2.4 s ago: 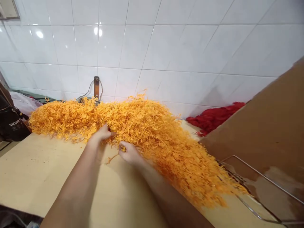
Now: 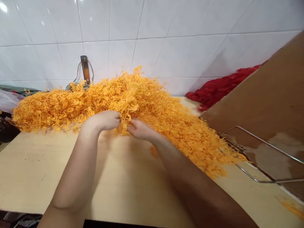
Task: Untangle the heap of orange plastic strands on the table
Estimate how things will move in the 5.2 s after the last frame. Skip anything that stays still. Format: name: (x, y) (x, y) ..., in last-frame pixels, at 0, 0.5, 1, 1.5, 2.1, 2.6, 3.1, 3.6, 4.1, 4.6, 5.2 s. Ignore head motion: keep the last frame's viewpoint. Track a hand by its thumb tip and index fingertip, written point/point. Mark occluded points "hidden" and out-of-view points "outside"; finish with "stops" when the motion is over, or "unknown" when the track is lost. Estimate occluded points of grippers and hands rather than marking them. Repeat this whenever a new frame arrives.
orange plastic leafy sprig: (126, 115) (127, 109) (130, 108) (122, 109) (121, 109) (124, 106) (117, 111) (120, 111) (120, 108) (110, 117) (114, 117)
left hand: (118, 123)/(120, 128) (146, 135)/(131, 132) (130, 104)/(121, 105) (126, 93)/(123, 97) (120, 87)/(117, 91) (128, 102)/(141, 95) (114, 85)/(119, 82) (85, 84)/(92, 89) (108, 92)/(114, 94) (97, 91)/(103, 90) (78, 92)/(81, 91)
right hand: (125, 126)/(124, 124) (125, 103)/(131, 113) (130, 94)/(137, 105) (122, 101)/(132, 111) (122, 101)/(133, 110) (125, 107)/(123, 106) (116, 110)/(119, 116) (120, 100)/(129, 113) (123, 95)/(134, 109) (107, 116)/(118, 123) (112, 108)/(120, 119)

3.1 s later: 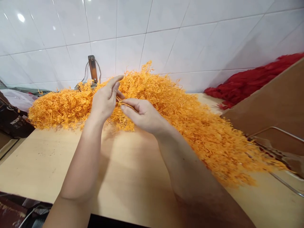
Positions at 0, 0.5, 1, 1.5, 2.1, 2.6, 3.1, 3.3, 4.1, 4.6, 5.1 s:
orange plastic leafy sprig: (122, 109) (124, 109) (125, 106) (115, 116) (118, 115) (128, 108) (128, 107) (127, 108) (112, 115) (125, 108) (135, 104)
left hand: (119, 83)/(124, 80) (90, 83)/(97, 87) (113, 90)/(119, 92) (102, 89)/(108, 89) (84, 91)/(87, 90) (129, 96)/(126, 97) (128, 92)/(127, 92) (136, 95)/(128, 102) (83, 80)/(87, 91) (122, 91)/(119, 93) (132, 87)/(129, 93)
right hand: (120, 108)/(124, 114) (123, 97)/(134, 111) (128, 93)/(140, 107) (112, 114)/(122, 121) (116, 106)/(124, 118) (133, 94)/(131, 106) (130, 96)/(134, 106) (130, 102)/(132, 109) (109, 113)/(117, 121) (123, 100)/(131, 100) (133, 89)/(136, 92)

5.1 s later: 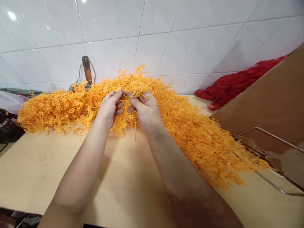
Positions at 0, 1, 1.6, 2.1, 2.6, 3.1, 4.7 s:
orange plastic leafy sprig: (129, 106) (123, 116) (121, 110) (118, 111) (120, 112) (132, 106) (121, 110)
left hand: (126, 89)/(123, 95) (93, 91)/(93, 95) (127, 89)/(118, 98) (114, 91)/(112, 100) (104, 94)/(106, 97) (135, 87)/(127, 104) (120, 88)/(117, 96)
right hand: (127, 91)/(130, 94) (121, 97)/(130, 103) (118, 101)/(125, 108) (114, 103)/(123, 113) (121, 98)/(130, 108) (131, 86)/(139, 101) (117, 100)/(128, 112)

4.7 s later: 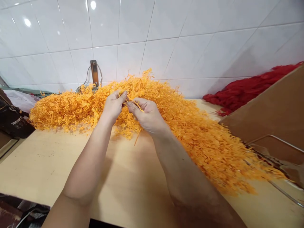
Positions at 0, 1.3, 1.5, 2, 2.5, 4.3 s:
orange plastic leafy sprig: (128, 111) (147, 106) (152, 106) (140, 107) (140, 107) (152, 107)
left hand: (128, 90)/(124, 98) (185, 70)/(186, 62) (158, 98)/(152, 84) (134, 92)/(137, 91) (135, 91)/(136, 84) (161, 100)/(162, 96)
right hand: (126, 102)/(135, 113) (137, 90)/(134, 96) (155, 83)/(150, 89) (147, 87)/(149, 93) (147, 87)/(151, 96) (156, 86)/(151, 101)

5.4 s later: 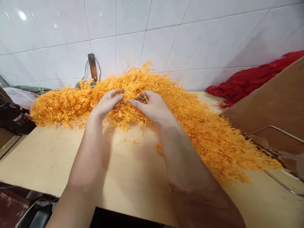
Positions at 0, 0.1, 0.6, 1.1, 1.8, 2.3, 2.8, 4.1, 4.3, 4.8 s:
orange plastic leafy sprig: (130, 106) (131, 106) (129, 106) (131, 107) (122, 112) (123, 108) (121, 111) (117, 116) (120, 112) (125, 108)
left hand: (124, 95)/(126, 91) (125, 97)/(128, 92) (121, 96)/(125, 95) (128, 98)/(127, 101) (98, 93)/(99, 95) (108, 96)/(103, 97) (116, 91)/(116, 100) (95, 85)/(99, 91) (95, 89)/(99, 91) (128, 94)/(126, 97)
right hand: (129, 100)/(137, 100) (129, 102)/(136, 98) (125, 100)/(132, 102) (131, 93)/(137, 102) (121, 111)/(133, 117) (123, 104)/(133, 111) (121, 105)/(130, 111) (115, 113)/(122, 118) (119, 109)/(125, 114) (126, 106)/(129, 109)

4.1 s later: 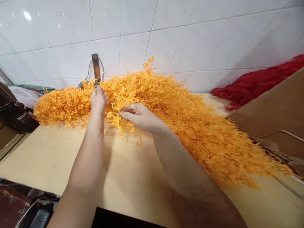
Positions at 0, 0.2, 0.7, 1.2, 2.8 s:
orange plastic leafy sprig: (121, 117) (124, 113) (130, 109) (127, 112) (124, 117)
left hand: (99, 85)/(103, 91) (99, 89)/(103, 91) (132, 94)/(130, 98) (104, 91)/(105, 93) (102, 92)/(101, 97)
right hand: (120, 114)/(126, 118) (123, 110)/(129, 115) (131, 106)/(134, 110) (129, 109)/(136, 112) (125, 116)/(132, 119)

